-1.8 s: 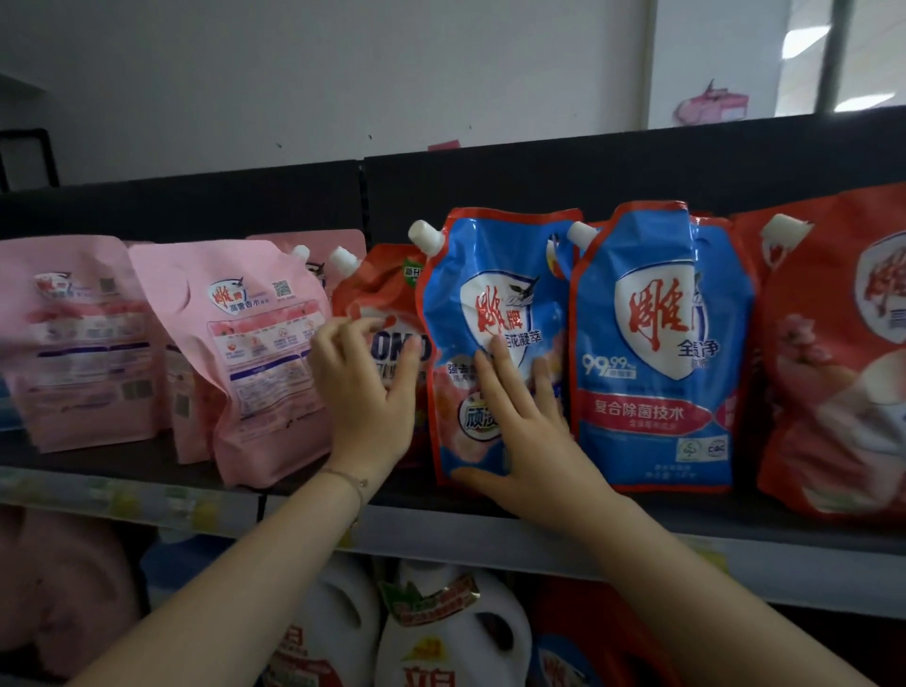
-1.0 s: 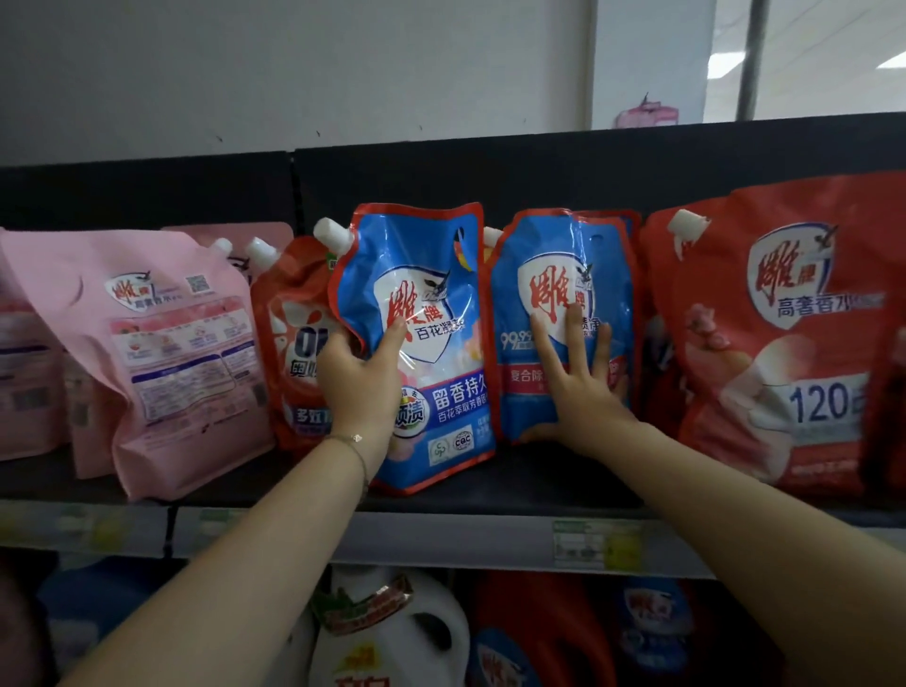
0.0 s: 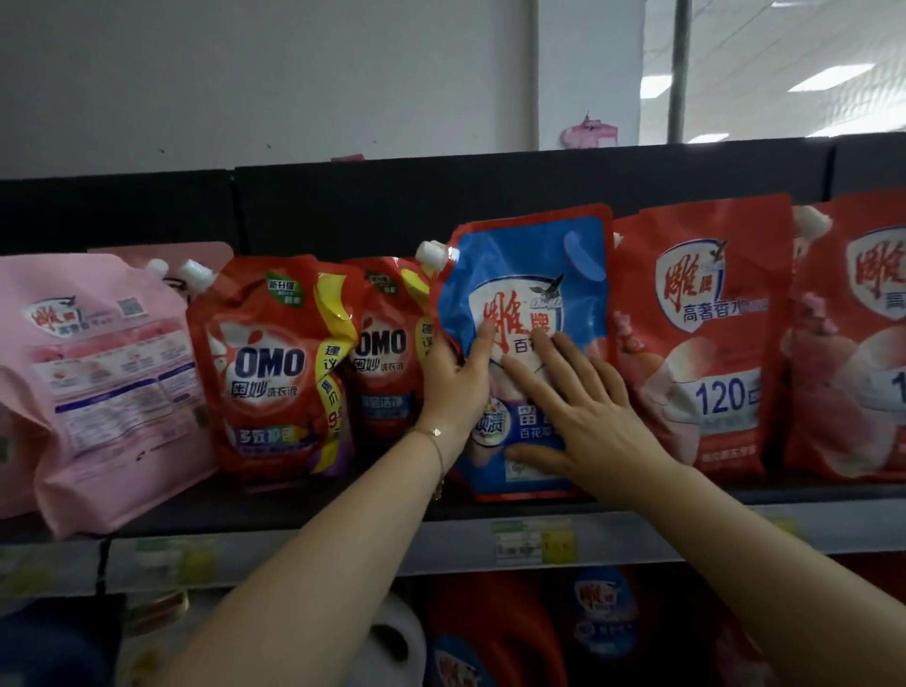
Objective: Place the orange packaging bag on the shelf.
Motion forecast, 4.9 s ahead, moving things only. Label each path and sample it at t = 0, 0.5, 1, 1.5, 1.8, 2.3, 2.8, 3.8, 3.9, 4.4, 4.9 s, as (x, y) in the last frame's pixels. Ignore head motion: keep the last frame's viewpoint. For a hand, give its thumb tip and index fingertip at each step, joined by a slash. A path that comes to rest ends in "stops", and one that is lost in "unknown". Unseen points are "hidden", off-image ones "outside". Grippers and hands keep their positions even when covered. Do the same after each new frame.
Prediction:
blue floral detergent pouch: (527, 354) (549, 352) stops
blue detergent pouch with pink band: (454, 350) (390, 357) (390, 357) (390, 357) (390, 357) (390, 357) (390, 357) hidden hidden hidden hidden
orange OMO pouch with purple label: (272, 371) (272, 371) (251, 376) (321, 371) (347, 367) (353, 366) (361, 363) (402, 317) stops
orange OMO pouch with blue label: hidden hidden hidden (219, 343) (219, 343) (255, 344) (255, 366) (269, 393) (288, 389) (327, 378) (344, 375)
left hand: (489, 317)/(483, 310) (297, 355)/(300, 364) (246, 357)/(218, 351) (315, 355)/(308, 345) (338, 352)/(343, 340) (323, 375)/(272, 361) (285, 377)/(258, 365) (303, 422)/(217, 369) (315, 440)/(235, 379) (361, 450)/(322, 370) (361, 461)/(318, 373)
right hand: (507, 445)/(511, 352) (377, 443)/(367, 426) (291, 384)/(312, 363) (370, 359)/(421, 331) (330, 418)/(335, 323) (333, 414)/(357, 321) (335, 407)/(356, 321) (326, 374)/(352, 365) (341, 371)/(362, 357) (327, 437)/(337, 368) (322, 426)/(345, 343)

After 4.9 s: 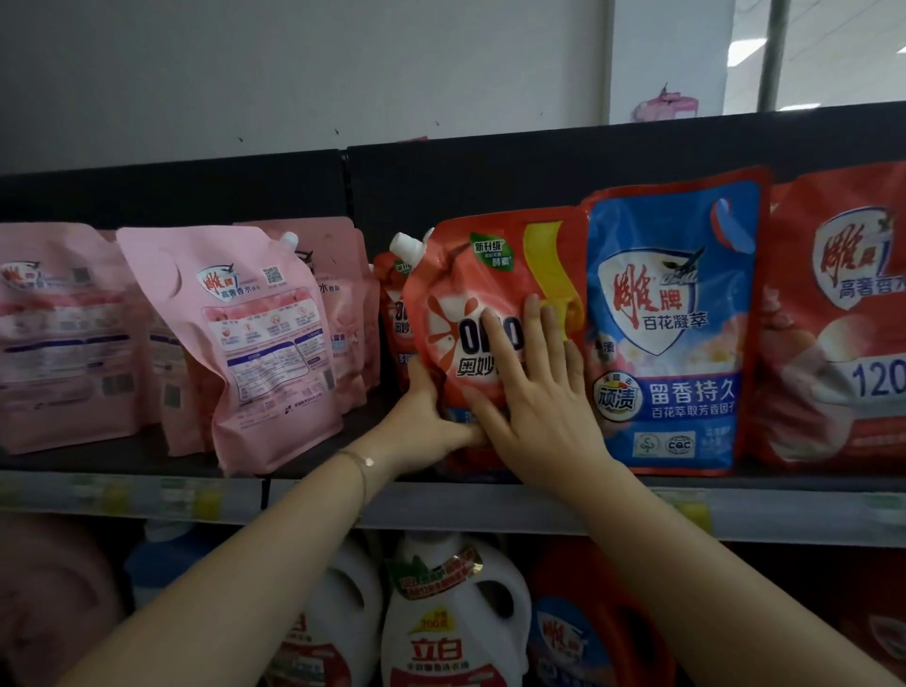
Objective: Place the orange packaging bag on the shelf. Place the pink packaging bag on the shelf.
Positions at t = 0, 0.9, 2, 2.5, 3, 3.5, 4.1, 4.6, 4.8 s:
pink detergent pouch: (252, 343) (252, 343) (252, 343) (231, 335) (277, 341) (349, 333) (280, 333) (277, 331) (271, 330)
left hand: (495, 422)/(446, 339) (432, 323)/(465, 333) (269, 427)/(280, 435) (213, 432)/(229, 406) (258, 407)/(283, 402) (286, 369)/(299, 376) (269, 368)/(237, 371) (284, 429)/(230, 310) (273, 426)/(228, 310)
right hand: (466, 386)/(490, 308) (448, 402)/(487, 311) (354, 457)/(362, 441) (183, 415)/(253, 399) (290, 366)/(288, 357) (376, 346)/(355, 344) (267, 413)/(341, 306) (275, 449)/(287, 304) (273, 447)/(288, 302)

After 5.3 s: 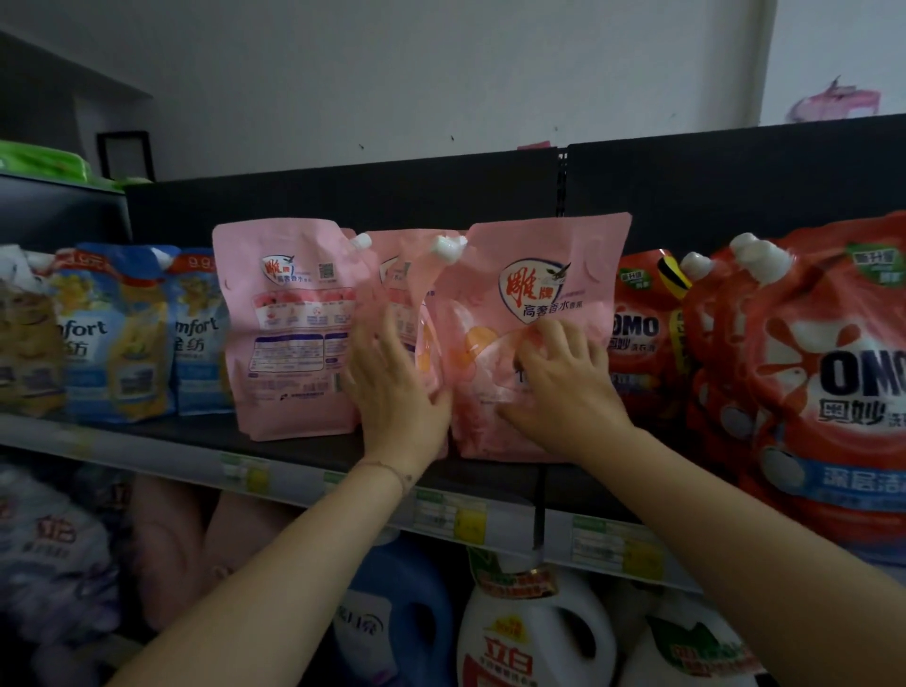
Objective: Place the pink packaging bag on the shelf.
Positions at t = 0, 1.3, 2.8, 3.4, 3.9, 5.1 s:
pink detergent pouch: (401, 333) (401, 312) (526, 347) (529, 344) (520, 344) (531, 346)
left hand: (449, 374)/(385, 302) (331, 244)/(349, 297) (446, 303)/(452, 312) (513, 465)/(521, 357) (506, 455)/(504, 358) (403, 441)/(408, 403)
right hand: (493, 403)/(512, 348) (486, 417)/(506, 321) (542, 393)/(587, 326) (519, 486)/(532, 354) (510, 453)/(516, 355) (445, 423)/(446, 397)

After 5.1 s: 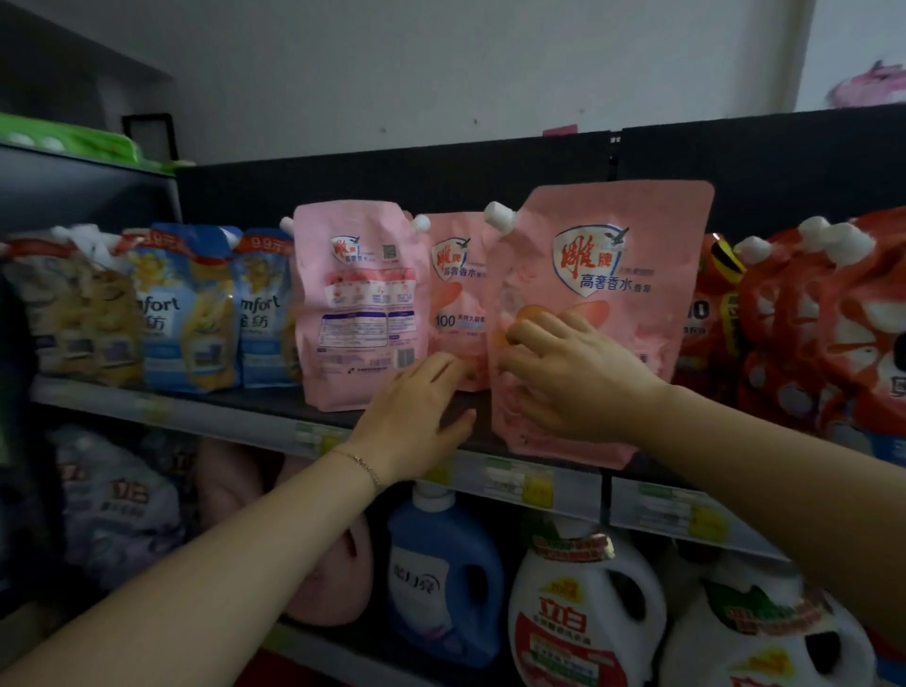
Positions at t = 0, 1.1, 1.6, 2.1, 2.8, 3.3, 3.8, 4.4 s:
pink detergent pouch: (360, 305) (334, 308) (415, 316) (440, 312) (386, 306) (415, 302) (407, 303) (416, 303)
pink detergent pouch: hidden (249, 290) (249, 290) (249, 290) (249, 290) (249, 290) (291, 298) (235, 292)
left hand: (477, 409)/(476, 376) (331, 333)/(326, 352) (381, 343)/(385, 342) (408, 293)/(433, 314) (396, 391)/(382, 312) (399, 361)/(387, 304) (319, 283)/(307, 283) (277, 271)/(283, 285)
right hand: (519, 393)/(516, 370) (312, 354)/(350, 336) (399, 362)/(432, 340) (454, 379)/(464, 349) (413, 398)/(400, 309) (437, 390)/(426, 315) (382, 392)/(398, 318) (405, 390)/(406, 318)

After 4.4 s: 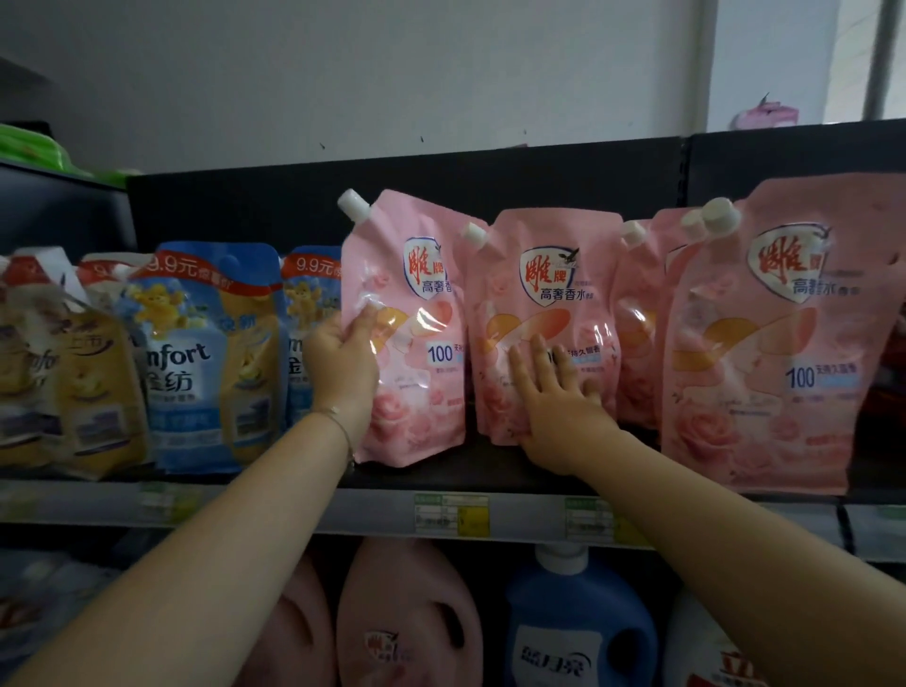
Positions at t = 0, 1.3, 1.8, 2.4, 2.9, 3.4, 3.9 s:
pink detergent pouch: (772, 337) (772, 337) (772, 337) (778, 341) (760, 336) (774, 340) (792, 337)
pink detergent pouch: (408, 329) (581, 339) (578, 340) (574, 337) stops
left hand: (372, 297)/(381, 316) (514, 314)/(512, 311) (581, 407)/(566, 333) (599, 439)/(590, 367) (599, 441)/(585, 373) (693, 431)/(653, 342) (824, 304)/(704, 245)
right hand: (526, 431)/(516, 345) (539, 447)/(541, 352) (549, 428)/(566, 334) (680, 284)/(746, 201) (650, 248)/(695, 188) (706, 309)/(783, 232) (869, 199)/(890, 136)

